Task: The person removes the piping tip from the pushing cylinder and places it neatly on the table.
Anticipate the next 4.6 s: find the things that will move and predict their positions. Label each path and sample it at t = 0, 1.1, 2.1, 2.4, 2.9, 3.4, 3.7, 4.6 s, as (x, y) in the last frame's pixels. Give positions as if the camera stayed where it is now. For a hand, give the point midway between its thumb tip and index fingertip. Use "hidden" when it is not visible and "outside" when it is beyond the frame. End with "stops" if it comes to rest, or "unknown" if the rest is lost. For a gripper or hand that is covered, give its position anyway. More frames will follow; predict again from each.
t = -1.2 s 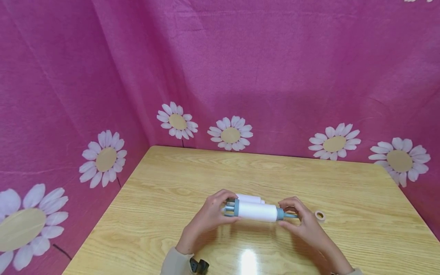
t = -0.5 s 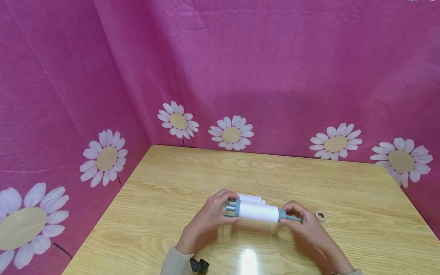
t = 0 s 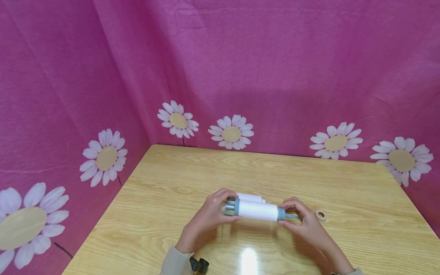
white piping cylinder with teal collar: (253, 211) (252, 210) (246, 214) (244, 219) (241, 220) (240, 221) (243, 224) (243, 224)
teal coupler ring: (282, 214) (282, 213) (285, 211) (285, 212) (284, 212) (284, 212) (283, 212) (271, 210)
long teal piping tip: (291, 216) (291, 216) (294, 217) (294, 217) (293, 218) (292, 219) (292, 219) (279, 213)
left hand: (242, 205) (241, 205) (236, 209) (234, 213) (231, 216) (230, 216) (231, 213) (248, 205)

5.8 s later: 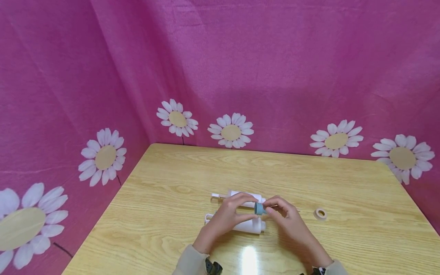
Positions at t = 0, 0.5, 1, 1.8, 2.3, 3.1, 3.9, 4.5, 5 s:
teal coupler ring: (259, 209) (256, 204) (255, 204) (258, 211) (258, 210) (264, 211) (279, 211) (298, 216) (311, 219)
long teal piping tip: (265, 212) (264, 208) (262, 207) (261, 211) (257, 210) (256, 211) (254, 208) (268, 212) (279, 215)
left hand: (259, 206) (256, 202) (255, 201) (257, 209) (256, 207) (256, 208) (255, 206) (268, 209) (279, 213)
right hand: (266, 204) (267, 204) (268, 206) (266, 209) (265, 207) (265, 206) (279, 208) (297, 211) (310, 215)

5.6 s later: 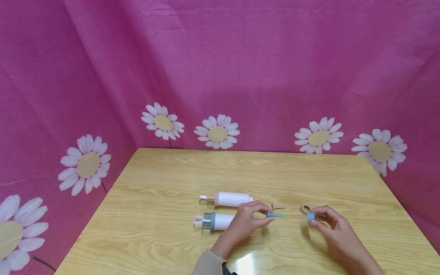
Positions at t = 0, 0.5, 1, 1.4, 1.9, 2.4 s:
teal coupler ring: (311, 218) (311, 222) (313, 228) stops
long teal piping tip: (275, 215) (277, 216) (278, 219) (280, 222) (282, 226) (282, 228)
left hand: (274, 212) (276, 214) (278, 217) (280, 220) (283, 225) (279, 228)
right hand: (308, 213) (309, 218) (310, 226) stops

